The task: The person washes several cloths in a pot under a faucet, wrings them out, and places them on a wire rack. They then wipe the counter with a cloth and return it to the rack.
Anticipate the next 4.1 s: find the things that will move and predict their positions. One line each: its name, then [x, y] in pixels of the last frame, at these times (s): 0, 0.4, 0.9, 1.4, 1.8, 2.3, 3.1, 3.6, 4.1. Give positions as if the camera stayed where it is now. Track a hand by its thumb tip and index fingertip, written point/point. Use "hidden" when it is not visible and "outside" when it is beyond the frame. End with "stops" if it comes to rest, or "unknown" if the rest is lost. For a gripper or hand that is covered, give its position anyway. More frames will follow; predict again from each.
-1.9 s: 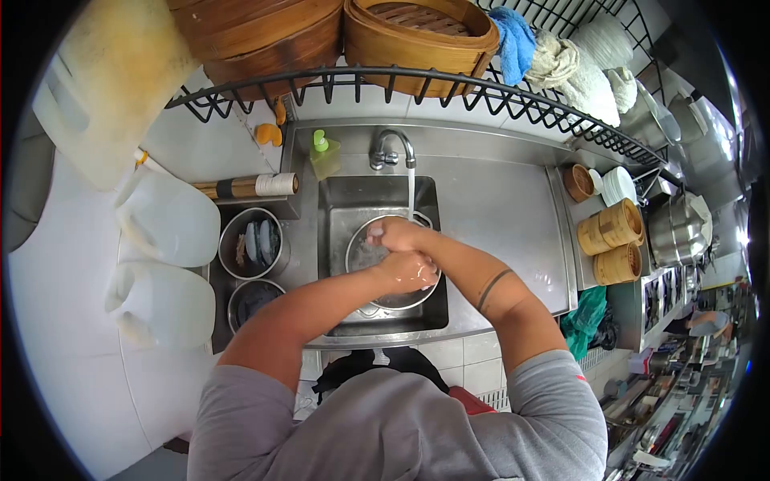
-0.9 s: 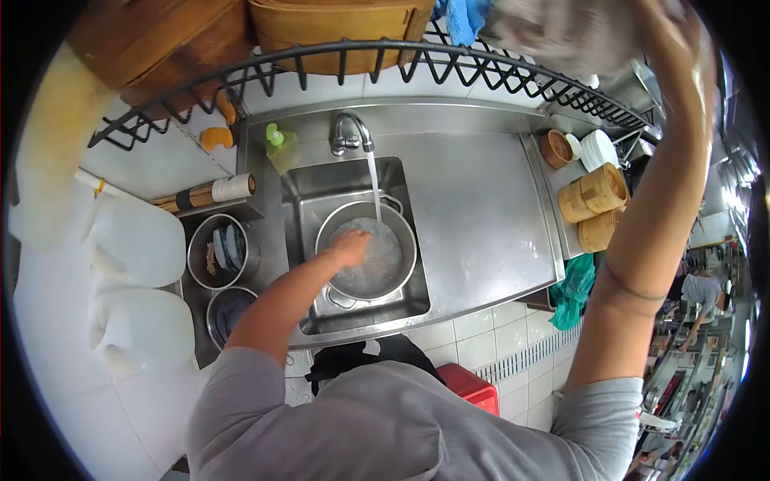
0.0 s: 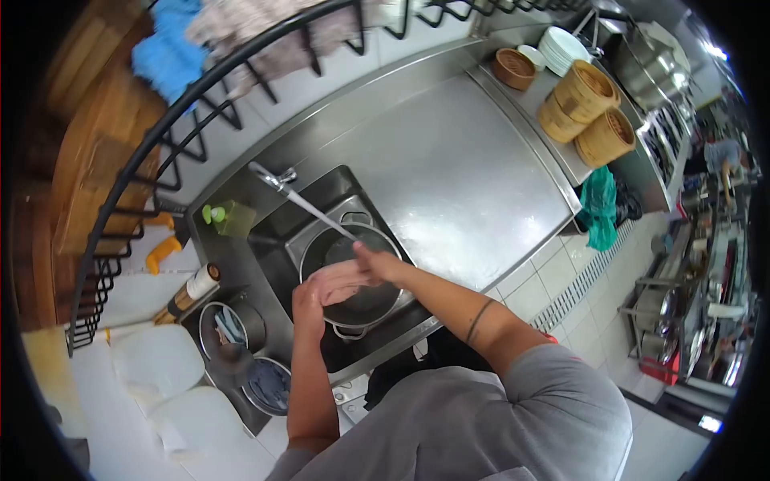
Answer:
small peach-pink cloth: [342, 284] [335, 262] [359, 288] [325, 272] [325, 270] [324, 269] [322, 254] [320, 237] hidden
left hand: [320, 276]/[337, 270] [317, 256]/[338, 252] [352, 280]/[350, 279] [333, 278]/[325, 265] [313, 285]/[311, 261] [340, 296]/[343, 277] [346, 285]/[342, 277] [331, 281]/[309, 254] [384, 313]/[375, 305]
right hand: [356, 244]/[355, 266] [329, 264]/[329, 264] [371, 294]/[360, 282] [324, 297]/[318, 275] [326, 285]/[326, 246] [325, 272]/[317, 257] [337, 271]/[335, 261] [331, 272]/[342, 240] [138, 208]/[166, 122]

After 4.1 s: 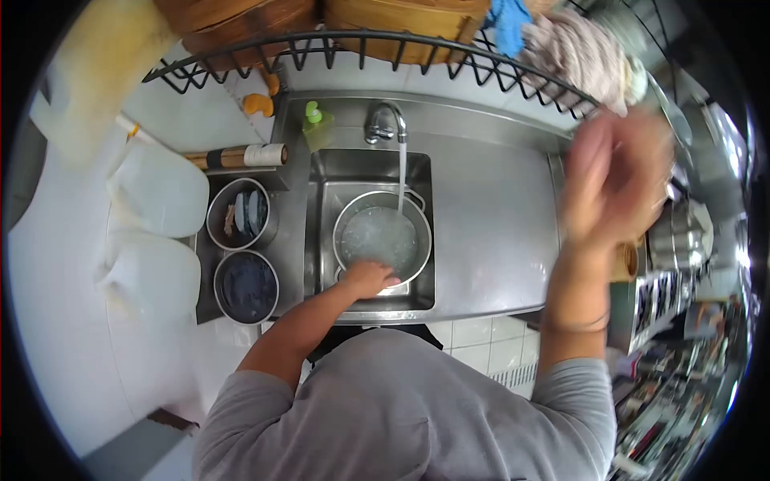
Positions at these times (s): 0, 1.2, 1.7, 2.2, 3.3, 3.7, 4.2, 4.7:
large steel stockpot: [381, 239] [366, 223] [365, 235] [358, 250] [389, 261] [408, 275] [418, 306] [318, 423]
left hand: [394, 283]/[386, 274] [376, 266]/[370, 261] [330, 265]/[322, 269] [317, 274]/[323, 272] [346, 301]/[376, 292] [369, 328]/[396, 319] [377, 379]/[415, 367] [351, 459]/[351, 442]
right hand: [589, 118]/[598, 112] [393, 259]/[402, 247] [359, 230]/[377, 224] [361, 254]/[382, 240] [342, 218]/[365, 209] [355, 221]/[376, 223] [344, 255]/[364, 258] [347, 467]/[352, 459]

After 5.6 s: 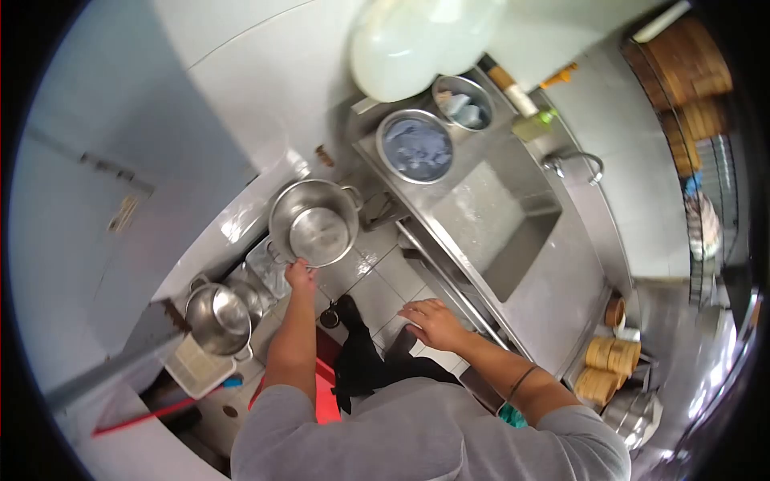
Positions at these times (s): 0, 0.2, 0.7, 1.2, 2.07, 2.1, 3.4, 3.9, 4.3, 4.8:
pale pink fluffy cloth: [701, 222] [701, 222] [701, 222] [704, 217] [713, 150] [711, 146] [717, 126] [700, 191] stops
cream cloth: hidden hidden hidden hidden [712, 227] [712, 227] [729, 215] [716, 389] [622, 461] [657, 426]
white cloth: hidden hidden [731, 274] [707, 242] [726, 192] [724, 186] [716, 160] [699, 230] stops
left hand: [305, 260]/[298, 258] [301, 255]/[295, 253] [329, 234]/[320, 220] [724, 265]/[729, 238] [745, 209]/[745, 186] [744, 202]/[743, 179] unknown
right hand: [411, 328]/[402, 314] [449, 328]/[445, 315] [706, 296]/[712, 290] [704, 259]/[713, 239] [740, 198]/[734, 188] [729, 194]/[729, 187] [725, 208]/[725, 206] [718, 370]/[717, 364] [644, 458]/[643, 453] [639, 445]/[641, 437]

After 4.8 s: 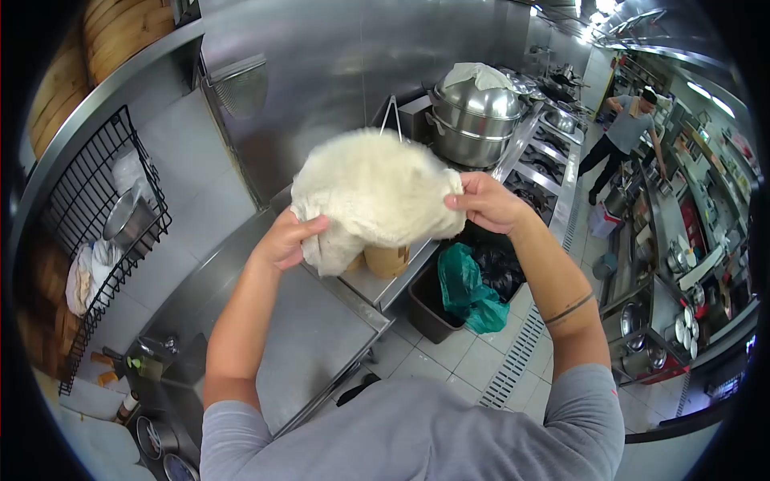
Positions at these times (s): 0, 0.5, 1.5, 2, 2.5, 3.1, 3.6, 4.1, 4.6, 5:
cream cloth: [375, 195] [369, 149] [414, 146] [426, 128] [428, 185] [417, 188] [395, 166] [387, 163] [394, 112] [394, 112]
steel utensil holder with tongs and scissors: [394, 152] [394, 152] [394, 152] [394, 152] [394, 152] [401, 146] [453, 156] [481, 190] [410, 141] [387, 146]
left hand: [311, 191]/[340, 190] [297, 133]/[291, 129] [422, 122]/[418, 119] [408, 132]/[412, 128] [444, 209]/[445, 207] [433, 186]/[423, 175] [406, 160]/[393, 154] [401, 159]/[385, 155] [387, 106]/[381, 109] [329, 175]/[319, 167]
right hand: [450, 194]/[434, 189] [456, 130]/[454, 119] [431, 118]/[421, 112] [445, 136]/[442, 131] [425, 172]/[426, 168] [414, 153]/[413, 153] [473, 158]/[470, 157] [500, 191]/[497, 191] [423, 149]/[421, 149] [394, 153]/[395, 154]

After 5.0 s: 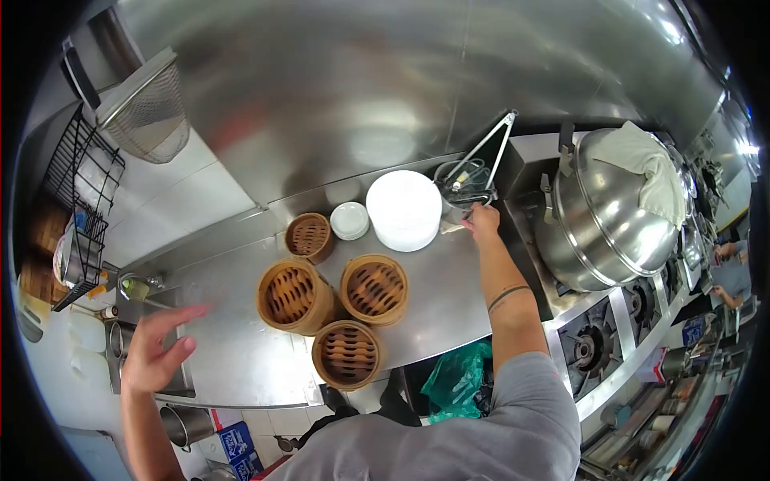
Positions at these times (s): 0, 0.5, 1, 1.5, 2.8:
white cloth: hidden [71, 268] [71, 268] [68, 276] [45, 337]
steel utensil holder with tongs and scissors: [464, 190] [417, 214] hidden hidden [69, 405]
left hand: [202, 354]/[206, 320] [45, 330]/[46, 321] [50, 269]/[48, 259] [63, 278]/[55, 250] unknown
right hand: [471, 203]/[473, 204] [443, 190]/[462, 166] [62, 330]/[56, 328] [68, 275]/[51, 258] unknown

